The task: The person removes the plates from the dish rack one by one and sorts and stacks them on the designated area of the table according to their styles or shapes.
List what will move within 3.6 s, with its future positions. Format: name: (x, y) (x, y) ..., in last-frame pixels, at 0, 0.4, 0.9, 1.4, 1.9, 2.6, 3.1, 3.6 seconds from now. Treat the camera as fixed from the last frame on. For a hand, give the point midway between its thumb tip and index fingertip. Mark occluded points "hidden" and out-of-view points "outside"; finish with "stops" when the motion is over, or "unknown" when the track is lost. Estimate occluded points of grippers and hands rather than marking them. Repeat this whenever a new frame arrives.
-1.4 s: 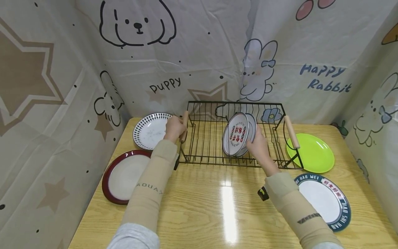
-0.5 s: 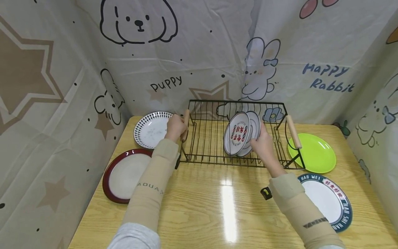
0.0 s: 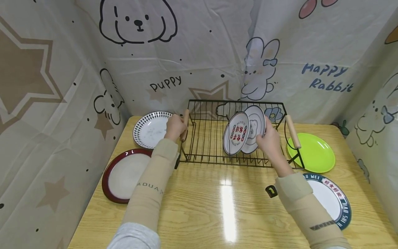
white plate with blue rim and black flower emblem: (252, 129) (259, 127) (276, 127) (302, 132) (335, 147) (332, 182) (332, 195) (327, 200)
right hand: (256, 125) (263, 123) (283, 126) (313, 133) (347, 151) unknown

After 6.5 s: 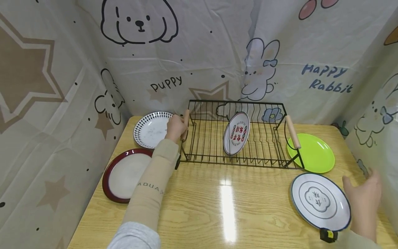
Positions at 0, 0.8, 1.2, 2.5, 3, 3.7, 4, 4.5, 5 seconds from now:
white plate with red Chinese characters: (237, 134) (237, 134) (237, 134) (237, 134) (237, 133) (242, 128) (246, 124) (258, 124) (301, 126)

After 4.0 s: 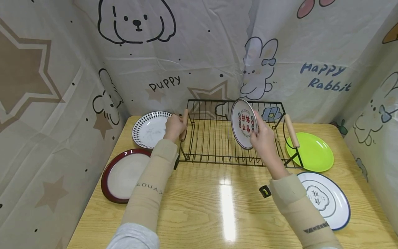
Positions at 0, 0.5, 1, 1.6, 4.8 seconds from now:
white plate with red Chinese characters: (244, 124) (257, 123) (299, 125) (356, 146) hidden
right hand: (249, 122) (265, 123) (311, 128) (369, 155) unknown

